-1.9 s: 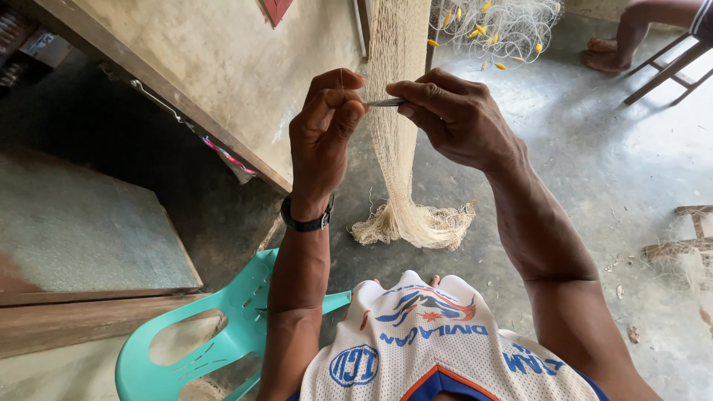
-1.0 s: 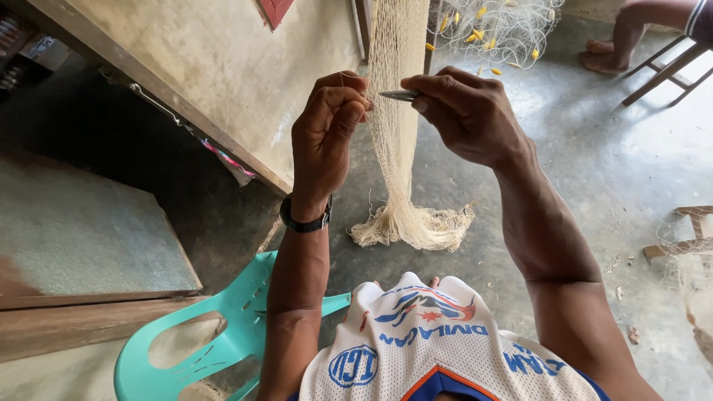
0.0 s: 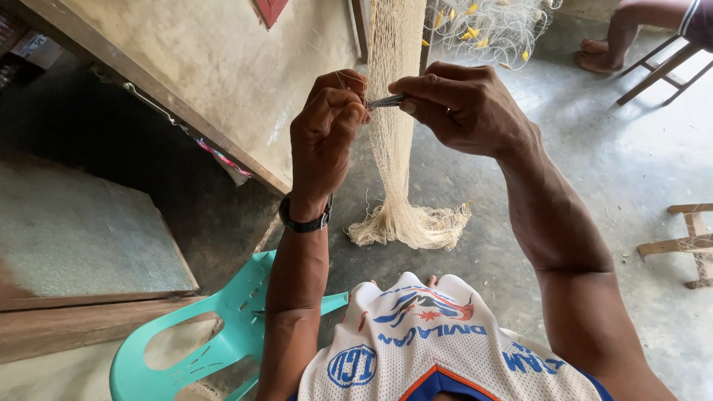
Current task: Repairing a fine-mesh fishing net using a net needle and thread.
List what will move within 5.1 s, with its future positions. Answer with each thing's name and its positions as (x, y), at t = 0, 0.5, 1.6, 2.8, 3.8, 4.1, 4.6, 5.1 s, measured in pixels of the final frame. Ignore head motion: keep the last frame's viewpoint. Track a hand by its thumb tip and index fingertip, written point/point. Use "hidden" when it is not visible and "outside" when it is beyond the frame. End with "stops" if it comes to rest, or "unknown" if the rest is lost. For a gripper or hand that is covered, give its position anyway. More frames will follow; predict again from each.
grey netting needle: (393, 100) (389, 103) (470, 45) (392, 112) (384, 111) (393, 145) (457, 218) (576, 244)
cream fine-mesh fishing net: (392, 128) (391, 130) (394, 128) (393, 130) (397, 136) (416, 87) (416, 124) (407, 125)
left hand: (355, 104)/(364, 119) (352, 106)/(361, 118) (356, 110)/(365, 113) (349, 115)/(356, 122) (359, 125)/(366, 127) (389, 141)/(397, 143) (399, 121)/(403, 121) (368, 116)/(375, 118)
right hand: (404, 99)/(392, 85) (398, 103)/(386, 89) (477, 43)/(446, 63) (411, 105)/(394, 105) (394, 119)/(388, 94) (379, 155)/(374, 132) (456, 256)/(465, 253) (685, 310)/(662, 311)

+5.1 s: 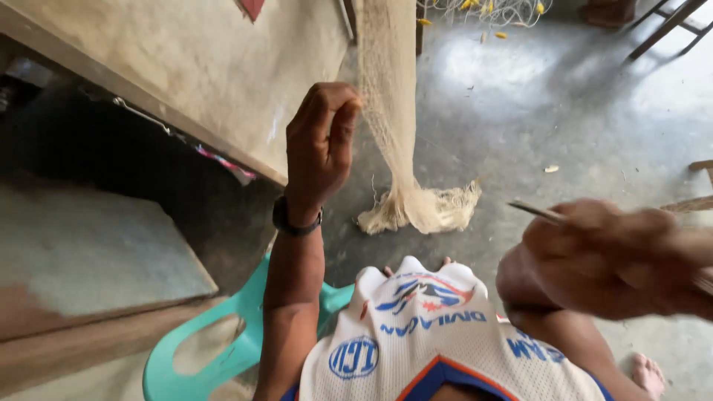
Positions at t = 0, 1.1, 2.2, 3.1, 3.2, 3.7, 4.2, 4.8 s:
grey netting needle: (579, 226) (369, 262) (348, 299) (386, 210) (392, 196) (425, 117) (374, 116) (361, 103)
cream fine-mesh fishing net: (391, 117) (376, 122) (389, 114) (378, 116) (376, 118) (374, 124) stops
left hand: (348, 112)/(357, 112) (318, 126)/(322, 130) (323, 101)/(329, 84) (316, 108)/(318, 102) (310, 103)/(315, 99) (309, 100)/(316, 102) (307, 101)/(315, 108) (309, 96)/(315, 99)
right hand: (702, 288)/(676, 292) (365, 263)/(357, 255) (347, 293)/(341, 289) (409, 230)/(389, 212) (421, 165)/(402, 138) (412, 117)/(418, 105) (379, 126)/(387, 114) (369, 107)/(375, 97)

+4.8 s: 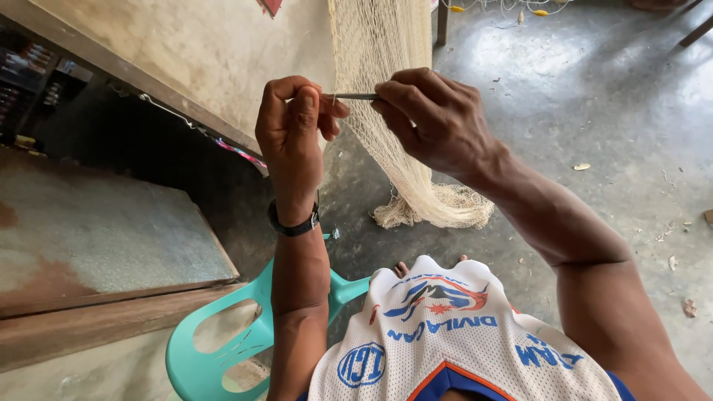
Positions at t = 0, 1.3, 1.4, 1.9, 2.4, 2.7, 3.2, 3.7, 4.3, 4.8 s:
grey netting needle: (364, 97) (633, 134) (562, 123) (351, 88) (411, 270) (353, 117) (339, 107) (338, 97) (338, 110) (363, 118)
cream fine-mesh fishing net: (377, 123) (424, 108) (421, 105) (395, 127) (376, 112) (373, 129) (370, 124) (370, 123) (377, 126) (390, 58)
left hand: (309, 91)/(317, 94) (351, 63)/(355, 73) (343, 64)/(349, 71) (293, 87)/(302, 96) (289, 88)/(295, 93) (285, 84)/(290, 91) (283, 88)/(292, 95) (289, 91)/(300, 98) (306, 94)/(315, 100) (346, 94)/(348, 101)
right hand: (373, 101)/(379, 91) (650, 130)/(620, 129) (564, 205)/(518, 219) (360, 97)/(364, 85) (422, 258)/(424, 257) (375, 117)/(378, 113) (354, 103)/(367, 110) (351, 95)/(353, 99) (358, 112)/(336, 96) (341, 137)/(344, 135)

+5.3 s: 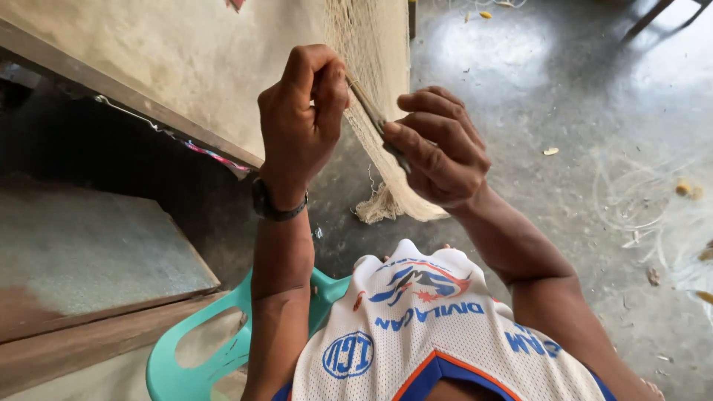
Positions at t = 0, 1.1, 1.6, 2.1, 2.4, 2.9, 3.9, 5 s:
grey netting needle: (377, 120) (400, 223) (405, 256) (375, 298) (360, 309) (363, 300) (367, 304) (377, 283)
cream fine-mesh fishing net: (381, 95) (370, 104) (360, 116) (362, 125) (367, 123) (375, 101) (375, 110) (286, 137)
left hand: (333, 63)/(336, 68) (295, 83)/(297, 83) (263, 70)/(259, 69) (233, 79)/(234, 93) (235, 77)/(237, 91) (305, 96)/(304, 86) (354, 91)/(359, 87) (171, 106)/(185, 112)
right hand: (391, 146)/(393, 130) (389, 215)/(373, 203) (380, 243)/(368, 236) (361, 274)/(355, 268) (342, 286)/(344, 282) (344, 279)/(334, 269) (343, 279)/(333, 269) (348, 264)/(339, 256)

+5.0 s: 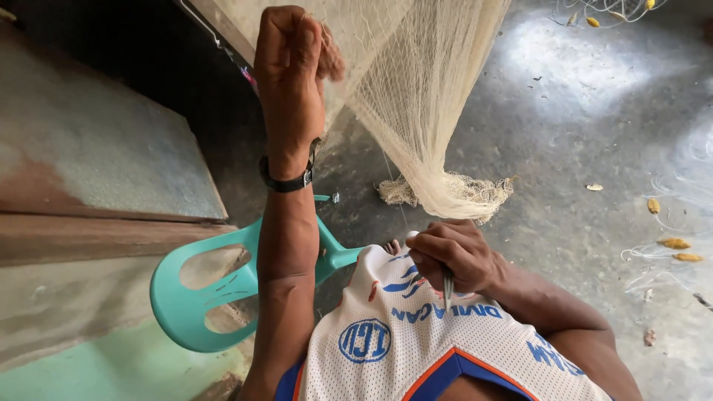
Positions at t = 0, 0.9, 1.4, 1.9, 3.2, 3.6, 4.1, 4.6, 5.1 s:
grey netting needle: (448, 281) (494, 122) (502, 93) (572, 87) (420, 130) (435, 117) (464, 96) (561, 106) (656, 129)
cream fine-mesh fishing net: (412, 100) (442, 84) (437, 93) (485, 101) (452, 71) (467, 70) (489, 48) (531, 76) (560, 88)
left hand: (309, 27)/(314, 38) (342, 28)/(340, 41) (368, 71)/(362, 64) (436, 74)/(432, 75) (359, 96)/(349, 96) (388, 97)/(378, 93) (444, 97)/(428, 74) (504, 71)/(487, 68) (545, 118)/(517, 73)
right hand: (419, 251)/(414, 241) (455, 116)/(461, 92) (450, 86)/(462, 97) (514, 82)/(527, 92) (438, 151)/(439, 118) (455, 139)/(449, 115) (463, 116)/(476, 97) (543, 108)/(554, 80) (654, 127)/(635, 108)

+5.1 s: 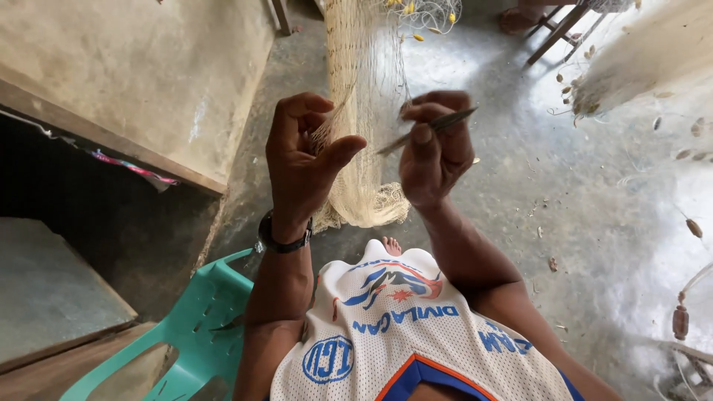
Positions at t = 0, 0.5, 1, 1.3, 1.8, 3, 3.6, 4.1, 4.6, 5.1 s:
grey netting needle: (429, 129) (549, 105) (399, 227) (319, 292) (247, 283) (135, 270) (232, 191) (323, 102) (289, 91) (484, 86)
cream fine-mesh fishing net: (359, 111) (293, 125) (291, 115) (291, 116) (337, 97) (322, 108) (321, 101) (322, 87) (325, 66) (355, 100)
left hand: (356, 139)/(323, 107) (238, 128)/(201, 118) (217, 113)/(226, 107) (252, 121)/(234, 105) (316, 106)/(286, 87) (274, 117)/(270, 111) (260, 118)/(260, 113) (274, 108)/(274, 108) (298, 108)/(296, 107) (332, 109)/(331, 105)
right hand: (424, 129)/(412, 116) (535, 116)/(515, 114) (360, 270)/(336, 262) (329, 285)/(301, 275) (270, 272)/(252, 258) (171, 265)/(123, 222) (281, 185)/(245, 158) (331, 110)/(341, 101) (315, 102)/(311, 83) (462, 92)/(440, 77)

